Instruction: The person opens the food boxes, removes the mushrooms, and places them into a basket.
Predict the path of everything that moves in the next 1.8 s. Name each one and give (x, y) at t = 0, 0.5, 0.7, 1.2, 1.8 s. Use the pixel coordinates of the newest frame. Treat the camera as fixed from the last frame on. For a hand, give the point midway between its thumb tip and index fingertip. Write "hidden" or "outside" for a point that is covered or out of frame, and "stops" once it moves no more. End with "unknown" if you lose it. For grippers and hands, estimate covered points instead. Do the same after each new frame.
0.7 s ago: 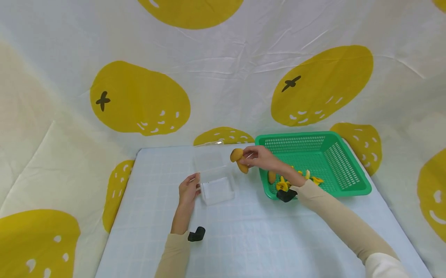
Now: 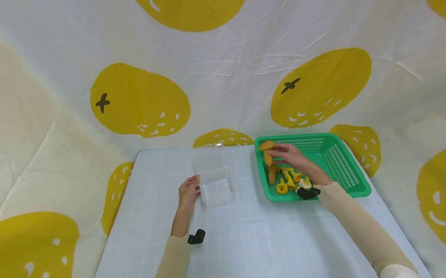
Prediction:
brown thick-stemmed mushroom: (268, 152) (278, 151) (279, 154) (281, 159) (280, 159)
right hand: (269, 151) (279, 150) (281, 153) (284, 160) (291, 157)

